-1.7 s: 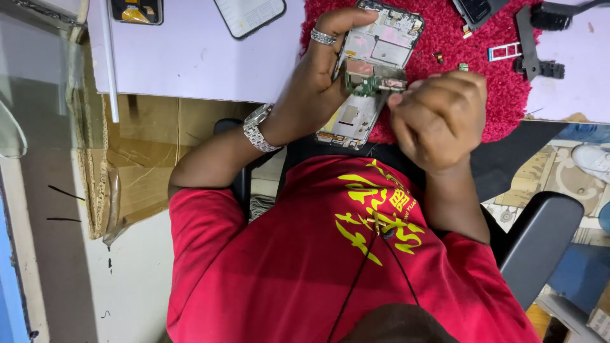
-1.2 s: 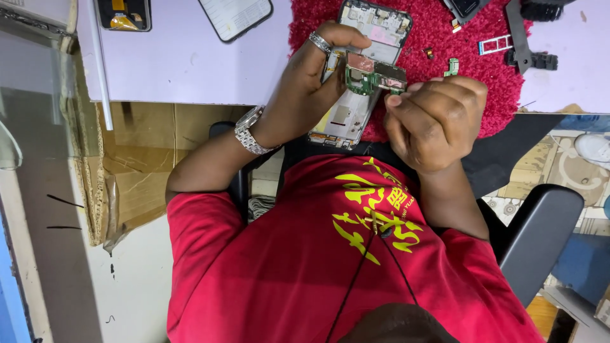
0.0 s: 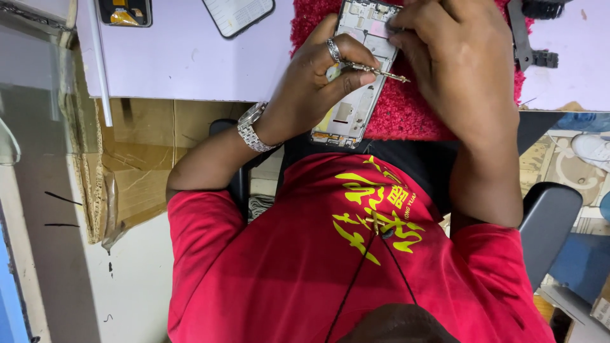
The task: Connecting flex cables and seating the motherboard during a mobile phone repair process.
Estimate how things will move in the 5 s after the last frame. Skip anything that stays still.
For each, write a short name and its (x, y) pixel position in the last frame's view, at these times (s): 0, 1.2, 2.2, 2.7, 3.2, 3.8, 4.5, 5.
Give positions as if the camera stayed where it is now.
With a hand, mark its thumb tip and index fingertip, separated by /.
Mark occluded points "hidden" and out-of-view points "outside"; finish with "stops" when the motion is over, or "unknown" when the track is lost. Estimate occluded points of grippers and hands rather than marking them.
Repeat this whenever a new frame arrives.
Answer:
green phone motherboard: (374, 71) (366, 56) (371, 95) (383, 89) (361, 83) (359, 88) (363, 107) (356, 110)
small black camera module: hidden (423, 78) (411, 83) (418, 79) (392, 82) (388, 81) (392, 95) (389, 91)
left hand: (374, 76)/(374, 68) (369, 61)/(362, 57) (356, 118)/(353, 118) (359, 107)/(380, 93) (357, 97)/(364, 73) (358, 99)/(358, 80) (368, 120)/(367, 96) (364, 118)/(367, 101)
right hand: (400, 21)/(402, 24) (433, 80)/(444, 67) (408, 85)/(433, 83) (411, 82)/(446, 89) (386, 85)/(413, 89) (387, 82)/(422, 67) (390, 94)/(427, 80) (389, 93)/(423, 74)

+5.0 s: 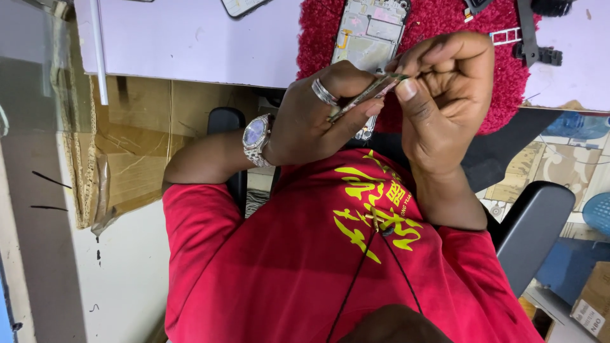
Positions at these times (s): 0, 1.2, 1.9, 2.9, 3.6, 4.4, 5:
green phone motherboard: (366, 95) (364, 89) (369, 109) (368, 111) (366, 106) (357, 118) (364, 99)
left hand: (373, 105)/(377, 87) (364, 102)/(367, 93) (364, 121)/(368, 101) (370, 120)/(376, 106) (374, 113)/(377, 95) (376, 127)/(372, 108) (374, 108)/(373, 95)
right hand: (401, 78)/(437, 61) (395, 93)/(397, 82) (393, 102)/(395, 94) (403, 104)/(399, 96) (383, 105)/(387, 96) (374, 135)/(383, 110) (383, 118)/(389, 98)

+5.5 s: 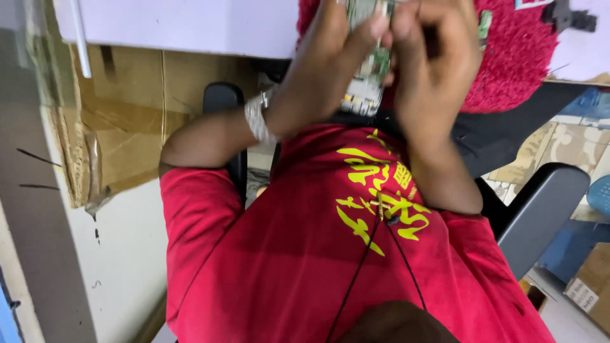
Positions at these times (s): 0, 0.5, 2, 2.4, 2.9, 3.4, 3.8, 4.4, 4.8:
green phone motherboard: (370, 43) hidden (383, 34) outside outside outside outside outside outside
right hand: (414, 20)/(407, 35) (399, 141)/(380, 137) (435, 119)/(436, 105) outside outside outside outside outside outside

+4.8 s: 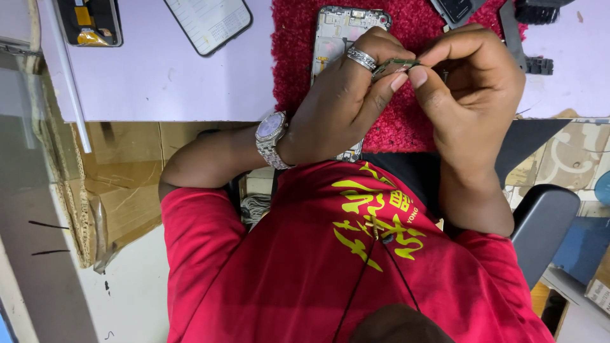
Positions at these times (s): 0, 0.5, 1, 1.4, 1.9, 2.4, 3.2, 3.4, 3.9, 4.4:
green phone motherboard: (394, 67) (394, 74) (394, 67) (392, 65) (390, 60) (394, 62) (356, 56) (356, 54) stops
small black camera module: (416, 63) hidden hidden hidden (419, 43) (421, 28) hidden hidden hidden hidden
small silver camera module with flex cable: hidden hidden hidden hidden hidden hidden (445, 41) (445, 41) (438, 25) (429, 34)
left hand: (398, 74)/(411, 57) (398, 78)/(411, 65) (396, 76)/(409, 61) (398, 73)/(408, 62) (385, 54)/(402, 34) (384, 70)/(396, 29) (351, 70)/(345, 54) (351, 70)/(347, 52) (351, 69)/(345, 61) (353, 64)/(352, 54)
right hand: (417, 61)/(428, 61) (416, 67)/(426, 69) (414, 63)/(424, 64) (416, 59)/(423, 65) (446, 67)/(447, 47) (407, 93)/(460, 45) (461, 73)/(469, 59) (416, 112)/(449, 70) (442, 58)/(440, 30) (444, 37)/(446, 38)

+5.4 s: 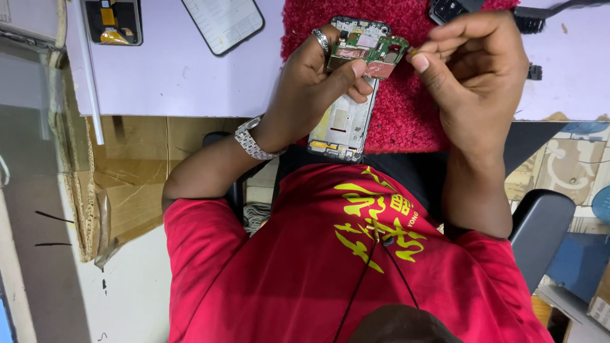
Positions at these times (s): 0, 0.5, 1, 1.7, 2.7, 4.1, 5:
green phone motherboard: (368, 56) (368, 60) (371, 62) (359, 68) (358, 70) (370, 57) (352, 48)
small silver camera module with flex cable: (410, 50) (408, 54) (409, 55) (390, 60) (386, 66) (391, 54) (375, 40)
left hand: (364, 66)/(361, 60) (365, 70)/(359, 54) (366, 72)/(360, 50) (381, 78)/(371, 60) (376, 69)/(369, 63) (365, 63)/(365, 41) (347, 50)/(341, 30)
right hand: (414, 49)/(440, 34) (408, 52)/(436, 31) (403, 58)/(429, 35) (390, 60)/(416, 47) (388, 68)/(401, 58) (425, 42)/(420, 44) (423, 60)/(430, 62)

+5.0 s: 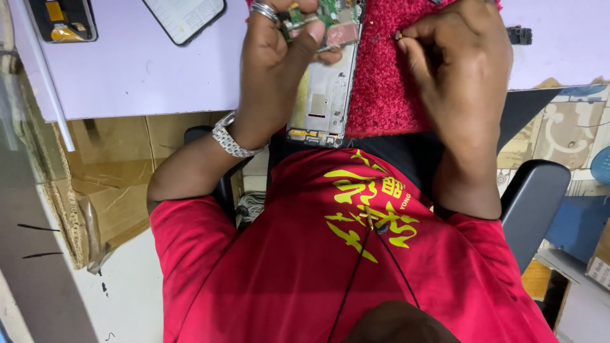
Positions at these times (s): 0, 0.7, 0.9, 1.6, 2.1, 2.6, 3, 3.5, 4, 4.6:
green phone motherboard: (322, 24) (333, 38) (327, 37) (327, 44) (329, 43) (329, 44) (341, 48) (347, 60) stops
small silver camera module with flex cable: (346, 13) hidden hidden hidden hidden hidden (357, 49) (366, 63) stops
tiny camera module with orange flex: (398, 35) (348, 34) (341, 33) (350, 36) (344, 41) (347, 42) (346, 46) (355, 59) stops
left hand: (317, 26)/(308, 5) (330, 38)/(335, 15) (331, 37)/(335, 19) (330, 35)/(330, 26) (332, 38)/(335, 25) (328, 35)/(334, 23) (327, 38)/(338, 19) (337, 49)/(354, 24) (329, 51)/(351, 29) (331, 51)/(352, 31)
right hand: (403, 32)/(411, 33) (348, 28)/(357, 28) (347, 26)/(349, 33) (362, 35)/(372, 23) (347, 33)/(358, 37) (359, 31)/(369, 33) (372, 22)/(380, 22) (373, 41)/(381, 40) (365, 50)/(374, 40) (366, 54)/(373, 41)

